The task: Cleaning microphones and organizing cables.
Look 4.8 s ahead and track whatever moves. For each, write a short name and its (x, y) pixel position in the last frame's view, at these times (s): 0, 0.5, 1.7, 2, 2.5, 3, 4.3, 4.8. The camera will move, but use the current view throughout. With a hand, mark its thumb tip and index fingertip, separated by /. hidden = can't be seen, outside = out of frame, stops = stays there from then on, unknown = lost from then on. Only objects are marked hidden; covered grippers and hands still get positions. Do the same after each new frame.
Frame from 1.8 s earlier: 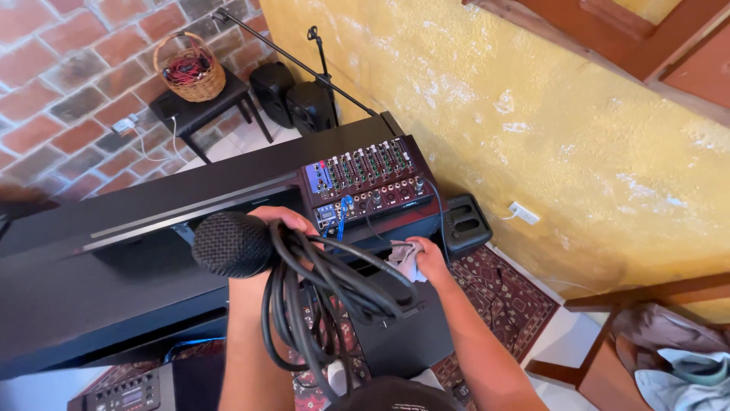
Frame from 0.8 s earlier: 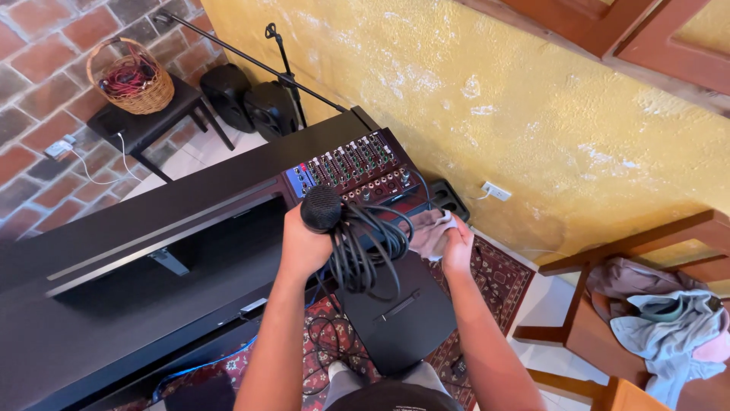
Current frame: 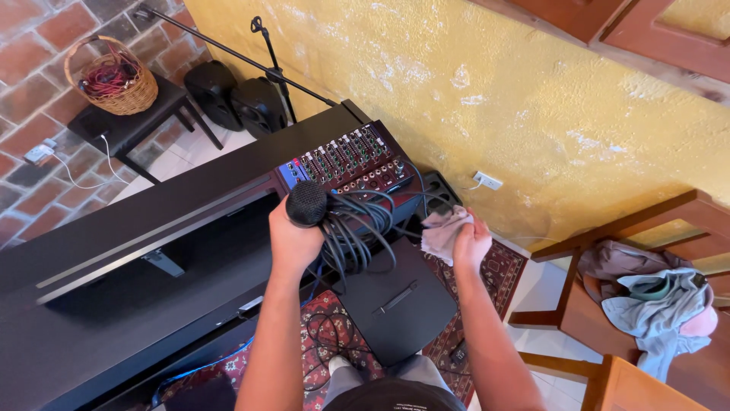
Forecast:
black microphone with coiled cable: (336, 223) (368, 250) (414, 307) (408, 289) (406, 282) (410, 278) (423, 292) (429, 290)
pale pink cleaning cloth: (445, 233) (448, 211) (442, 293) (450, 321) (420, 313) (415, 311) (445, 343) (440, 347)
left hand: (329, 213)/(321, 200) (362, 239)/(359, 226) (413, 303)/(408, 285) (397, 294)/(396, 278) (398, 290)/(400, 273) (410, 289)/(407, 268) (440, 319)/(433, 288) (426, 300)/(430, 282)
right hand: (471, 224)/(468, 208) (473, 210)/(468, 194) (463, 294)/(454, 279) (462, 306)/(451, 296) (430, 305)/(421, 297) (424, 295)/(421, 295) (454, 326)/(447, 326) (450, 333)/(443, 330)

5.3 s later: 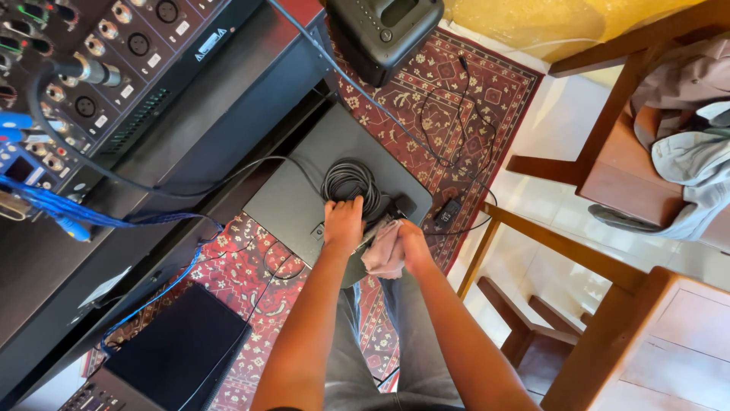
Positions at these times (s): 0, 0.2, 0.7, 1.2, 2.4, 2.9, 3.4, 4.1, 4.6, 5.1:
black microphone with coiled cable: (360, 192) (359, 189) (346, 190) (352, 192) (339, 189) (351, 193) stops
pale pink cleaning cloth: (384, 250) (380, 246) (384, 242) (385, 242) (391, 228) (387, 229) (385, 228) (383, 227) (388, 231) (385, 236)
left hand: (364, 221)/(360, 202) (368, 214)/(360, 205) (358, 212)/(346, 207) (364, 217)/(353, 189) (355, 209)/(342, 192) (371, 221)/(362, 191) (366, 220)/(363, 193) (356, 222)/(358, 207) (366, 221)/(360, 198) (364, 232)/(366, 229)
right hand: (399, 230)/(392, 226) (395, 229)/(387, 224) (399, 220)/(391, 209) (396, 220)/(390, 213) (416, 206)/(411, 199) (403, 213)/(400, 206) (399, 212)/(393, 205) (398, 215)/(393, 204) (403, 218)/(398, 208) (399, 220)/(391, 212)

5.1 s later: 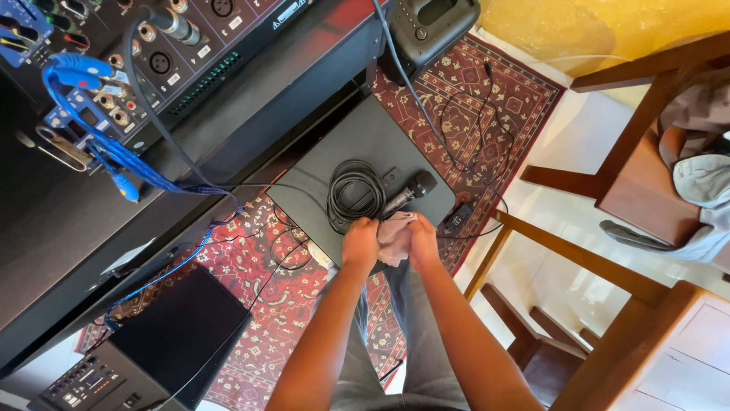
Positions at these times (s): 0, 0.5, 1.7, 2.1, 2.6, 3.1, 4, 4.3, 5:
pale pink cleaning cloth: (395, 237) (388, 238) (387, 236) (390, 235) (394, 237) (395, 228) (225, 318) (126, 377) outside
left hand: (374, 232)/(375, 229) (372, 226)/(366, 210) (368, 220)/(366, 206) (372, 233)/(363, 200) (363, 237)/(364, 210) (356, 236)/(352, 213) (212, 371)/(143, 322) outside outside
right hand: (409, 223)/(402, 214) (402, 222)/(393, 213) (402, 221)/(394, 214) (406, 221)/(398, 213) (416, 216)/(410, 211) (418, 211)/(410, 205) (245, 309)/(242, 288) (146, 375)/(138, 351) outside

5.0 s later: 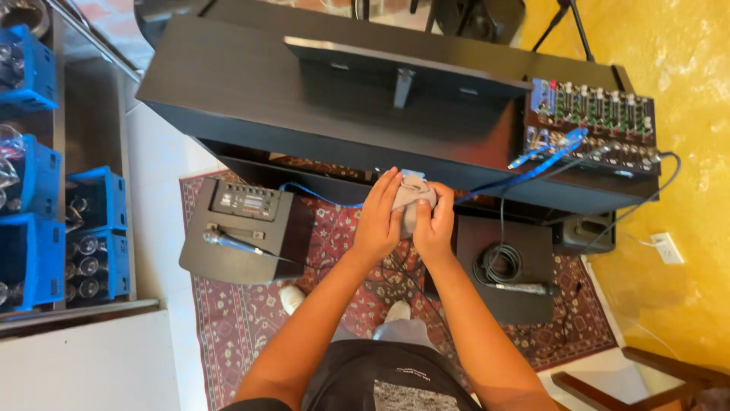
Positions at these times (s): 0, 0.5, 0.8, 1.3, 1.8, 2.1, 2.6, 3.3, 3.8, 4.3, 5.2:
pale pink cleaning cloth: (412, 199) (282, 197) (239, 193) (240, 206) (230, 230) (208, 250) (184, 262) (264, 215) (384, 238) (345, 257) (366, 260)
silver-headed blue microphone with cable: (232, 241) (232, 241) (232, 241) (220, 264) (222, 271) (214, 278) (207, 286) (285, 220) (357, 199) (380, 209) (408, 234)
left hand: (399, 208)/(400, 176) (263, 187)/(268, 169) (217, 199)/(215, 177) (219, 253)/(219, 247) (215, 251)/(213, 250) (202, 260)/(194, 265) (186, 272)/(171, 284) (258, 224)/(259, 209) (340, 220)/(343, 206) (359, 239)/(365, 213) (386, 270)/(403, 240)
right hand: (424, 200)/(429, 187) (285, 195)/(293, 179) (253, 199)/(260, 191) (253, 219)/(254, 202) (242, 237)/(241, 225) (221, 255)/(218, 241) (197, 264)/(193, 252) (286, 218)/(275, 202) (408, 239)/(415, 224) (358, 254)/(364, 231) (356, 278)/(373, 238)

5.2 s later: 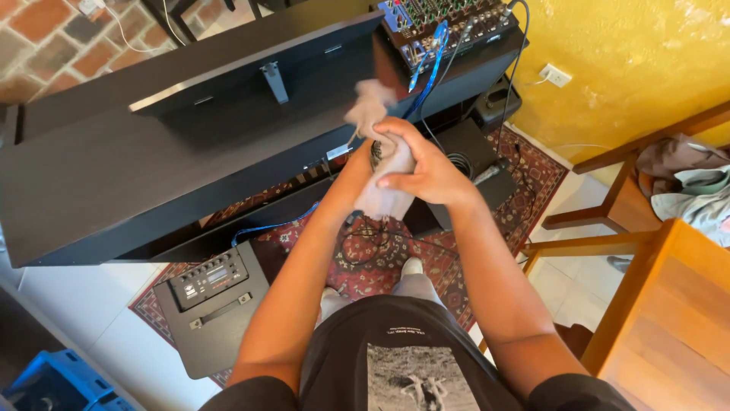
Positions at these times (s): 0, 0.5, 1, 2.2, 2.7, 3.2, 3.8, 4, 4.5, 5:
pale pink cleaning cloth: (382, 154) (417, 131) (420, 118) (399, 193) (383, 210) (426, 172) (444, 153) (444, 150) (450, 151) (438, 154)
silver-headed blue microphone with cable: (378, 154) (413, 130) (456, 101) (426, 115) (398, 102) (392, 106) (408, 155) (378, 139) (393, 143) (342, 143)
left hand: (394, 168)/(389, 137) (430, 175)/(428, 135) (406, 135)/(398, 94) (444, 136)/(432, 98) (410, 120)/(407, 97) (418, 129)/(404, 105) (421, 182)/(425, 170) (402, 167)/(401, 147) (419, 162)/(419, 152) (387, 163)/(373, 143)
right hand: (384, 177)/(375, 130) (437, 128)/(443, 100) (445, 133)/(457, 100) (400, 183)/(398, 162) (384, 201)/(374, 189) (423, 175)/(415, 160) (443, 166)/(429, 133) (443, 152)/(443, 127) (450, 148)/(436, 135) (444, 146)/(435, 128)

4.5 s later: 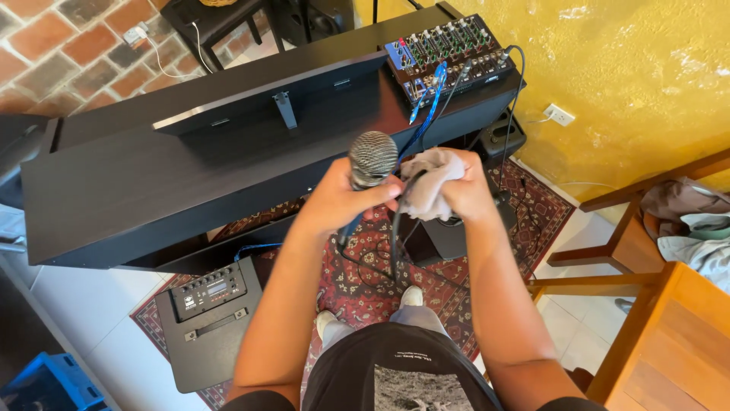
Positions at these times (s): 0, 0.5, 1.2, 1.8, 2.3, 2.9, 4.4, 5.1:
pale pink cleaning cloth: (430, 183) (421, 185) (419, 165) (404, 175) (397, 200) (422, 240) (408, 201) (396, 234)
silver-headed blue microphone with cable: (370, 171) (321, 168) (366, 148) (336, 144) (272, 140) (267, 131) (187, 153) (319, 157)
left hand: (393, 190)/(394, 181) (363, 190)/(352, 170) (377, 175)/(373, 136) (356, 213)/(348, 126) (300, 143)/(295, 134) (309, 143)/(290, 144) (234, 146)/(215, 143) (357, 178)/(342, 151)
right hand: (430, 179)/(417, 167) (427, 177)/(420, 160) (420, 156)/(423, 135) (403, 169)/(395, 149) (404, 202)/(386, 181) (436, 242)/(409, 234) (415, 197)/(399, 184) (408, 233)/(389, 222)

